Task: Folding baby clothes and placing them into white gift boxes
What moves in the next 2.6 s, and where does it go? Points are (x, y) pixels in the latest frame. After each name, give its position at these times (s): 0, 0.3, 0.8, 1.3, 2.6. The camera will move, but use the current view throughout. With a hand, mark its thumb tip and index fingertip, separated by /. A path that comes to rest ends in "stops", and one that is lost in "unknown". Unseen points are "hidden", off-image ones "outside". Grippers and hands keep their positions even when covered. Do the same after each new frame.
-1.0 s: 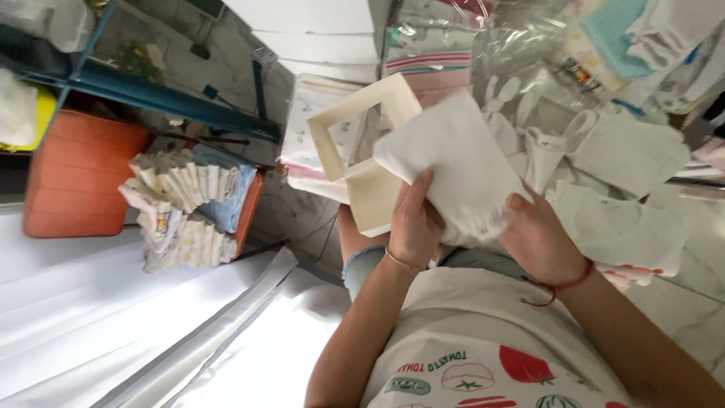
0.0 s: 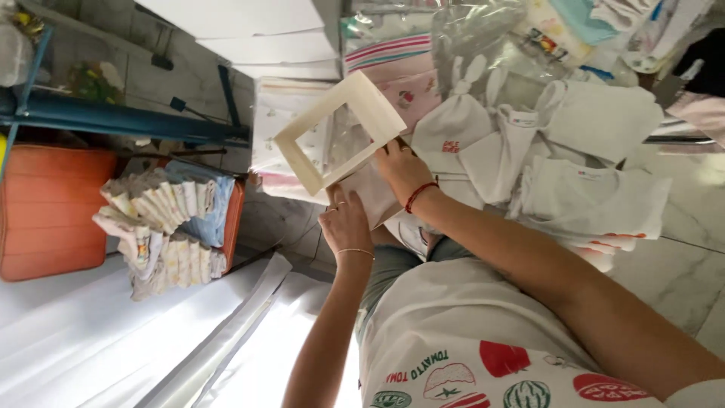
folded white baby shirts with orange print: (595, 198) (595, 198) (604, 199) (614, 184) (647, 175)
left hand: (350, 210)/(350, 196) (374, 224)/(368, 217) (550, 210)/(531, 197) (542, 167)/(543, 180) (582, 178)/(619, 165)
right hand: (390, 164)/(383, 158) (455, 181)/(452, 168) (646, 207)/(664, 224) (685, 179)/(684, 164) (694, 217)/(694, 203)

